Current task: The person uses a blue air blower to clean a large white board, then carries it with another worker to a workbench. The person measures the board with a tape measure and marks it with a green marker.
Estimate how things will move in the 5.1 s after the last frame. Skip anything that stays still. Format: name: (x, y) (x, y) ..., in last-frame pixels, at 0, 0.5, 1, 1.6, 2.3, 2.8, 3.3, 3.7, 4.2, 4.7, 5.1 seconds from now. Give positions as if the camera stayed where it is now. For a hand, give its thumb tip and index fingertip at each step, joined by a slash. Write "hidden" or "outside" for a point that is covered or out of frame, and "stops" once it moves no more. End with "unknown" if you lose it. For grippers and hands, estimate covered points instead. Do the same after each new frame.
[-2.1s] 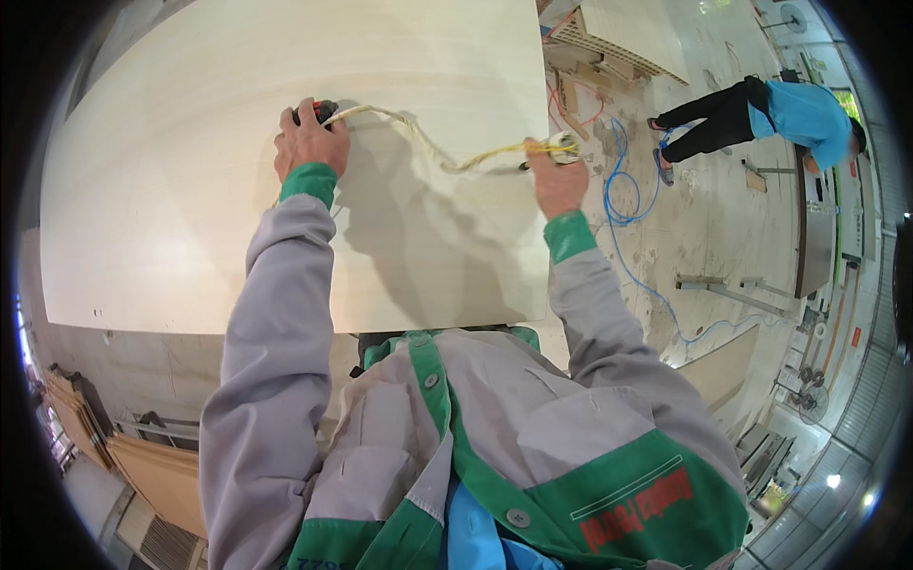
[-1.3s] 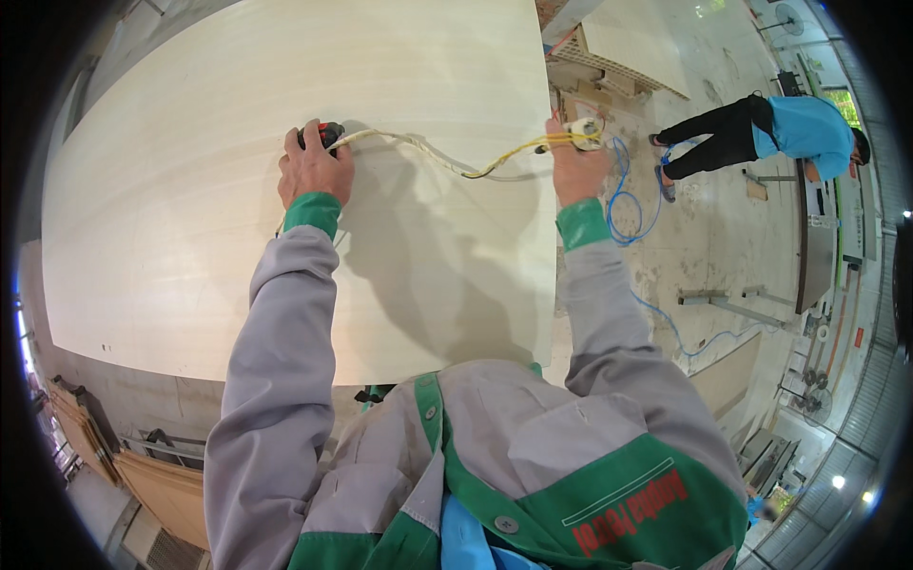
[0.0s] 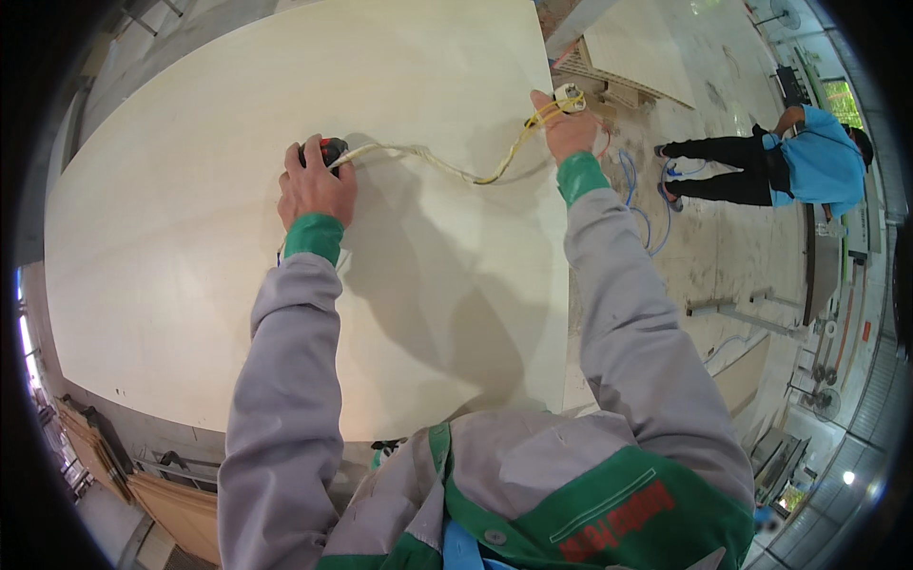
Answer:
black and red battery pack: (327, 155) (324, 141) (326, 116) (329, 102) (326, 97) (323, 89) (299, 264) (237, 387) (238, 383) (229, 371) (225, 362)
small white drill with yellow wires: (565, 101) (567, 59) (567, 29) (559, 2) outside (614, 31) (578, 398) (438, 449) (410, 413) (423, 387) (400, 359)
left hand: (342, 164)/(315, 138) (340, 149)/(312, 126) (340, 124)/(314, 104) (340, 109)/(317, 90) (340, 102)/(316, 83) (336, 89)/(315, 72) (296, 282)/(301, 246) (243, 401)/(237, 376) (245, 400)/(238, 374) (240, 385)/(224, 357) (238, 376)/(219, 347)
right hand: (537, 89)/(553, 93) (537, 52)/(550, 59) (530, 24)/(547, 32) (524, 0)/(539, 8) outside (583, 12)/(588, 22) (553, 378)/(563, 374) (412, 435)/(427, 429) (380, 405)/(395, 399) (383, 381)/(399, 374) (376, 358)/(388, 352)

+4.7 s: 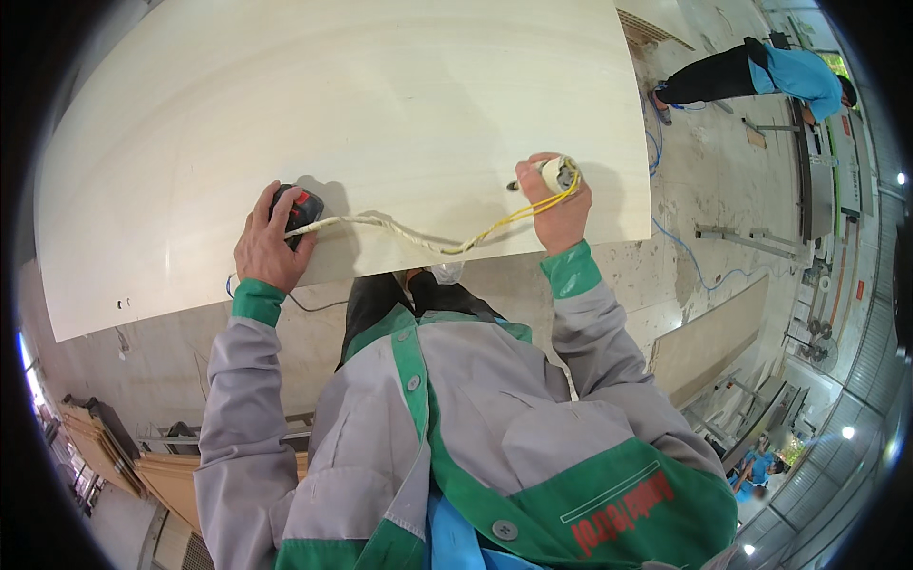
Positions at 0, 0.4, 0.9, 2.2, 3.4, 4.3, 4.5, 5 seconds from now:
black and red battery pack: (297, 211) (292, 203) hidden (287, 91) (293, 53) (297, 19) (297, 16) (297, 8)
small white drill with yellow wires: (556, 175) (531, 152) (544, 108) (531, 19) outside outside outside outside
right hand: (515, 173)/(527, 170) (506, 152)/(516, 149) (508, 105)/(521, 106) (498, 13)/(509, 20) outside outside outside outside

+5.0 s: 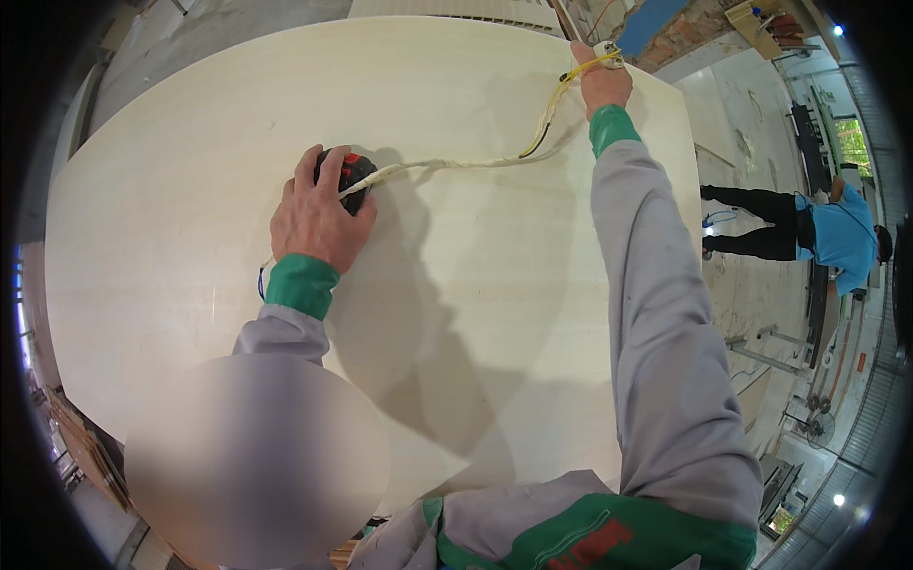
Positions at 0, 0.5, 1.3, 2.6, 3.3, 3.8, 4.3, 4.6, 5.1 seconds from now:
black and red battery pack: (347, 178) (347, 163) (328, 364) (237, 433) (236, 416) (223, 389) (216, 369) (212, 345) (209, 309)
small white drill with yellow wires: (603, 57) (614, 25) (622, 368) (435, 500) (429, 471) (419, 426) (425, 400) (426, 365) (448, 309)
left hand: (359, 199)/(344, 153) (362, 182)/(344, 136) (342, 386)/(324, 347) (244, 448)/(238, 425) (245, 430)/(225, 396) (234, 403)/(208, 367) (227, 383)/(198, 343) (223, 363)/(195, 320) (220, 328)/(194, 282)
right hand: (576, 39)/(593, 50) (579, 14)/(596, 21) (605, 349)/(611, 340) (404, 490)/(421, 483) (399, 461)/(416, 456) (387, 422)/(408, 415) (389, 392)/(412, 385) (390, 355)/(410, 352) (401, 298)/(426, 296)

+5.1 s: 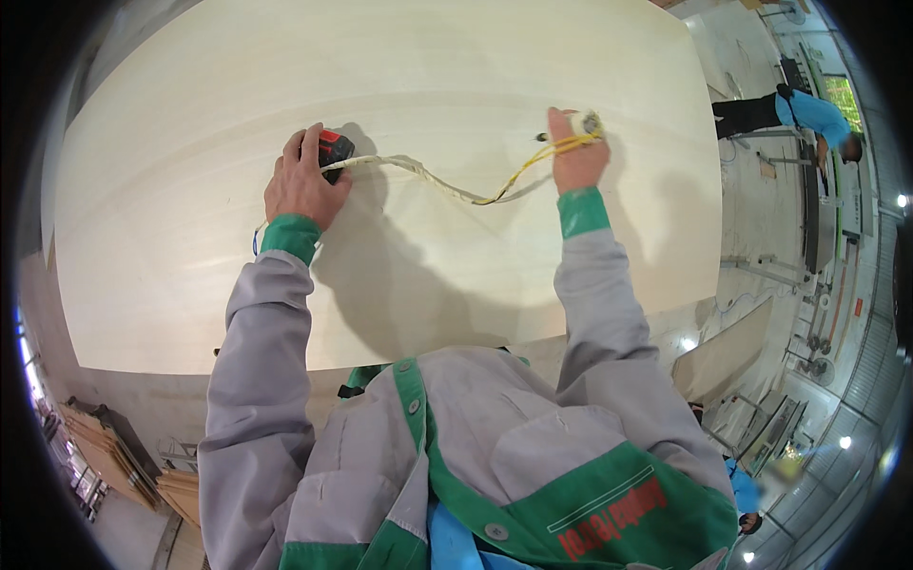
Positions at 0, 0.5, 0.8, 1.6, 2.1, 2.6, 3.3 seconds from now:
black and red battery pack: (331, 152) (331, 121) (333, 110) (335, 79) (334, 65) (334, 44) (329, 46)
small white drill with yellow wires: (581, 127) (577, 93) (579, 68) (562, 27) (547, 9) outside outside
left hand: (340, 173)/(317, 126) (341, 140)/(319, 96) (343, 128)/(321, 85) (343, 97)/(323, 58) (343, 80)/(322, 45) (343, 61)/(322, 30) (336, 61)/(316, 29)
right hand: (548, 118)/(558, 124) (542, 81)/(550, 88) (544, 57)/(551, 67) (532, 15)/(543, 23) outside/(535, 6) outside outside

